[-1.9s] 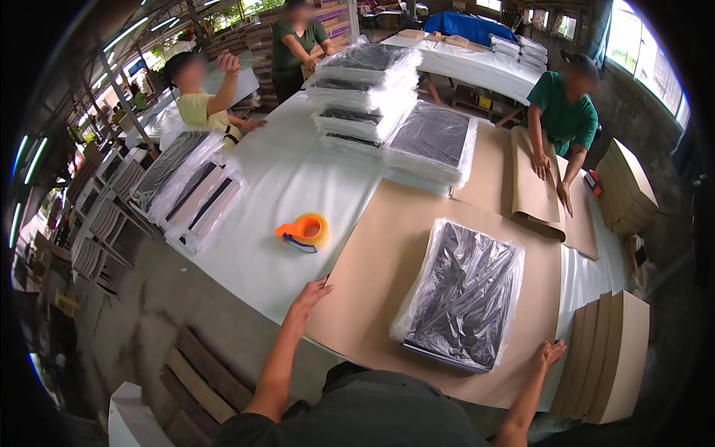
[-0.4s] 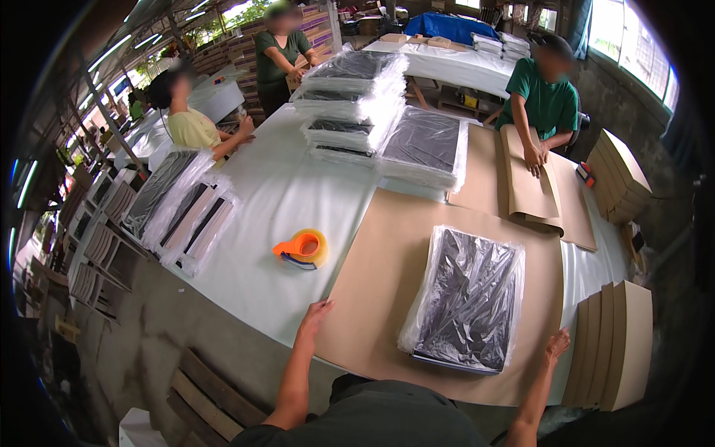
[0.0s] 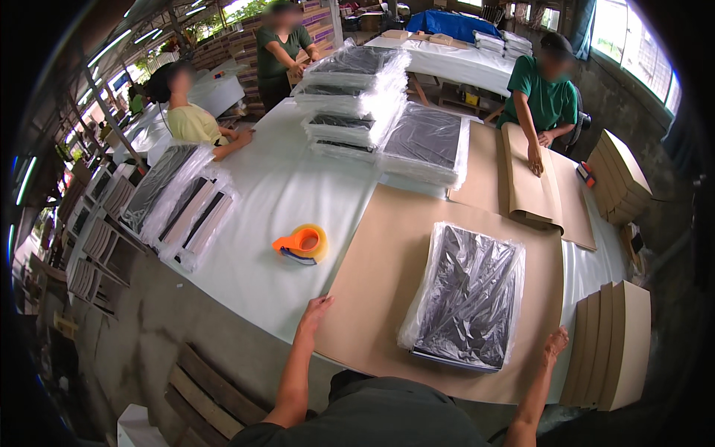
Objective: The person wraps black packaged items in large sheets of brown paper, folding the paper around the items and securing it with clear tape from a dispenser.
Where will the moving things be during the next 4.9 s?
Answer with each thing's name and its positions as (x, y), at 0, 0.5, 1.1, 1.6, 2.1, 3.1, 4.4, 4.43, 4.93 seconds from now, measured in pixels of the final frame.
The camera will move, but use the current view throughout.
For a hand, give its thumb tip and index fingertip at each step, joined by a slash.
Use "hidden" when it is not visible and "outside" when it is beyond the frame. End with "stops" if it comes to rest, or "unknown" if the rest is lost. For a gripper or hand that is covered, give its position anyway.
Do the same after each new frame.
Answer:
left hand: (333, 297)/(336, 297) (334, 298)/(338, 297) (340, 298)/(344, 297) (338, 294)/(342, 295) (336, 295)/(341, 298) (338, 294)/(343, 303) (365, 318)/(398, 288) (370, 313)/(400, 285) (405, 292)/(394, 275)

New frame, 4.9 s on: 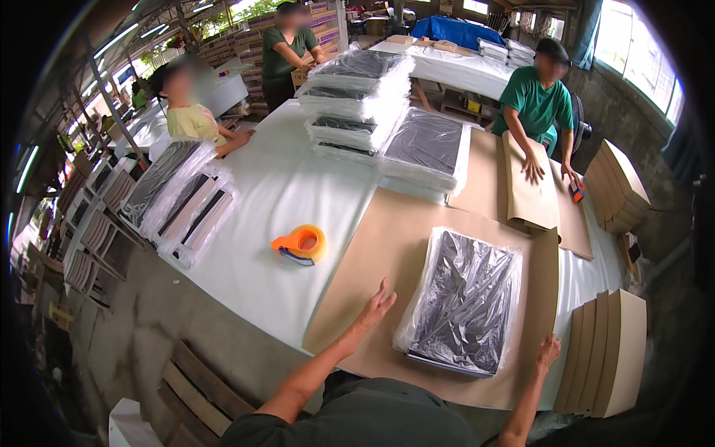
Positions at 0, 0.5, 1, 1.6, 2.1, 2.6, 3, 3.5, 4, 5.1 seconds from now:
large brown paper sheet: (438, 298) (439, 299) (458, 297) (452, 298) (469, 307) (469, 307) (469, 307) (469, 307) (463, 309) (460, 296)
black item in clear plastic: (464, 302) (464, 302) (442, 292) (441, 299) (457, 308) (456, 304) (458, 300) (461, 298) (457, 298) (461, 294)
left hand: (393, 296)/(383, 279) (411, 306)/(406, 288) (431, 292)/(420, 275) (432, 293)/(421, 276) (396, 350)/(394, 308) (394, 356)/(400, 333) (394, 355)/(392, 343) (395, 350)/(396, 330) (427, 299)/(421, 284) (441, 282)/(426, 257)
right hand: (546, 336)/(549, 338) (546, 337)/(548, 335) (459, 313)/(460, 311) (460, 320)/(460, 317) (560, 356)/(567, 339) (480, 379)/(485, 367) (482, 377)/(486, 370) (499, 374)/(500, 368) (539, 348)/(549, 348) (521, 329)/(525, 317)

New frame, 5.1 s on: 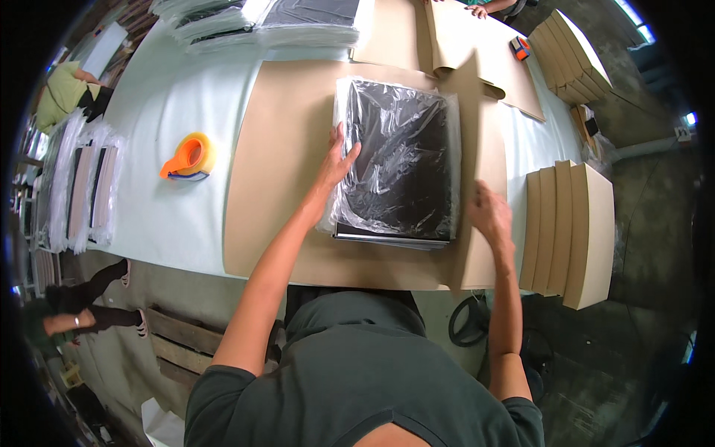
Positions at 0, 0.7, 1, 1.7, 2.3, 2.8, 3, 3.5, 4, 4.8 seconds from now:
large brown paper sheet: (374, 173) (359, 146) (375, 149) (397, 154) (408, 146) (385, 161) (380, 167) (371, 176) (361, 172) (402, 197)
black item in clear plastic: (397, 160) (370, 158) (369, 159) (355, 158) (356, 152) (367, 145) (356, 152) (356, 152) (356, 152) hidden
left hand: (367, 150)/(343, 123) (370, 152)/(356, 124) (366, 154)/(356, 125) (384, 161)/(333, 129) (375, 159)/(333, 129) (369, 147)/(335, 126) (270, 183)/(239, 178) (240, 234)/(233, 215) (229, 238)/(218, 219) (400, 274)/(411, 240)
right hand: (476, 201)/(479, 186) (394, 201)/(393, 198) (392, 204)/(391, 199) (383, 209)/(389, 200) (410, 178)/(412, 146) (392, 179)/(388, 149) unknown

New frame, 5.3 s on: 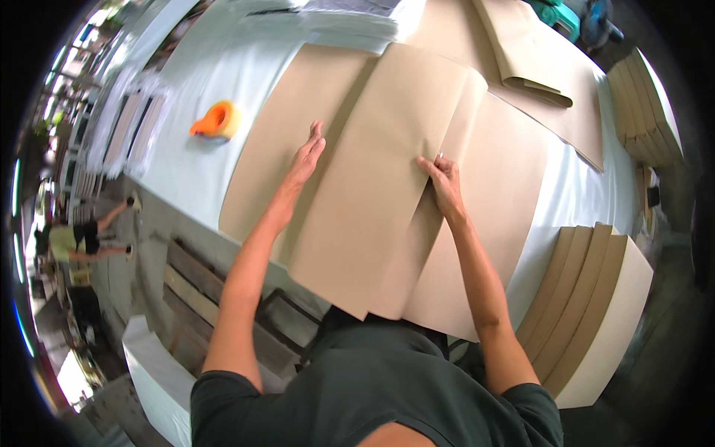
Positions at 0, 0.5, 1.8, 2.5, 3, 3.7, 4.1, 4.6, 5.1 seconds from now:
large brown paper sheet: (385, 179) (399, 163) (404, 165) (405, 164) (396, 173) (393, 172) (395, 177) (395, 181) (396, 184)
left hand: (330, 143)/(326, 125) (354, 122)/(353, 108) (404, 142)/(403, 111) (407, 148)/(404, 113) (387, 146)/(389, 110) (381, 141)/(376, 106) (421, 145)/(436, 126) (438, 153)/(450, 131) (440, 148)/(451, 128)
right hand: (419, 159)/(416, 167) (410, 208)/(407, 198) (404, 207)/(395, 192) (471, 103)/(490, 98) (412, 168)/(430, 145) (451, 172)/(465, 157) (448, 174)/(459, 153) (409, 250)/(402, 227) (414, 203)/(431, 180)

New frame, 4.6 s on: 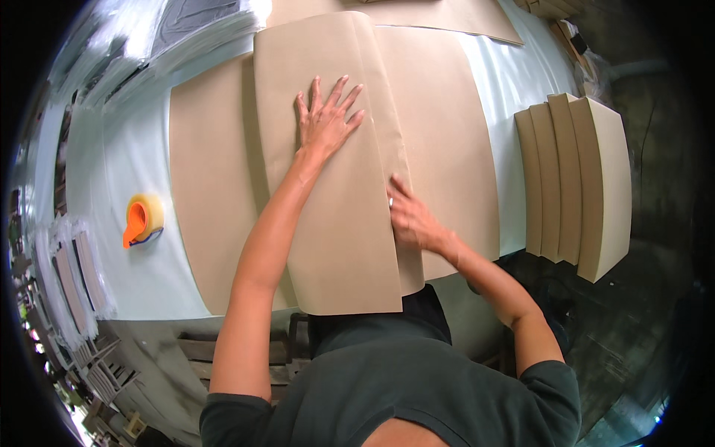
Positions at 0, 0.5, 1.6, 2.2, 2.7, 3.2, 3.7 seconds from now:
large brown paper sheet: (337, 165) (340, 167) (335, 168) (334, 163) (360, 145) (351, 145) (334, 156)
orange and blue tape dispenser: (143, 220) (143, 220) (143, 220) (143, 220) (143, 220) (114, 168) (391, 123)
left hand: (362, 112)/(361, 85) (360, 107)/(360, 81) (287, 194)/(275, 165) (360, 123)/(370, 99) (388, 121)/(389, 107) (378, 122)/(386, 101) (366, 100)/(380, 84)
right hand: (391, 221)/(372, 203) (369, 175)/(372, 144) (382, 161)/(375, 134) (387, 156)/(378, 131) (157, 252)/(145, 234) (127, 204)/(107, 144) (373, 111)/(399, 73)

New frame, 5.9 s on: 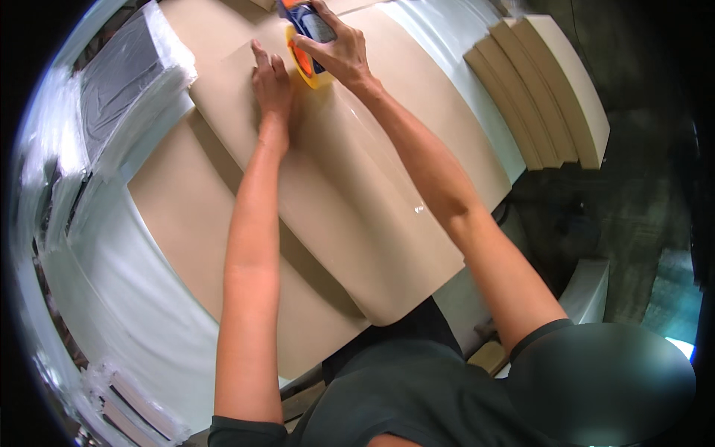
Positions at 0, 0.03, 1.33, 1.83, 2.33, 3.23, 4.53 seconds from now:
large brown paper sheet: (330, 168) (342, 166) (337, 202) (343, 219) (343, 210) (352, 205) (355, 202)
orange and blue tape dispenser: (308, 36) (330, 39) (433, 131) stops
left hand: (255, 60)/(232, 45) (261, 59)/(239, 45) (409, 146)/(406, 140) (360, 283)/(374, 250) (332, 268)/(360, 248) (326, 258)/(356, 245) (370, 216)/(372, 189)
right hand: (285, 55)/(303, 16) (297, 68)/(313, 29) (330, 261)/(347, 235) (362, 302)/(363, 285) (397, 272)/(402, 260) (351, 267)/(345, 285) (417, 231)/(415, 219)

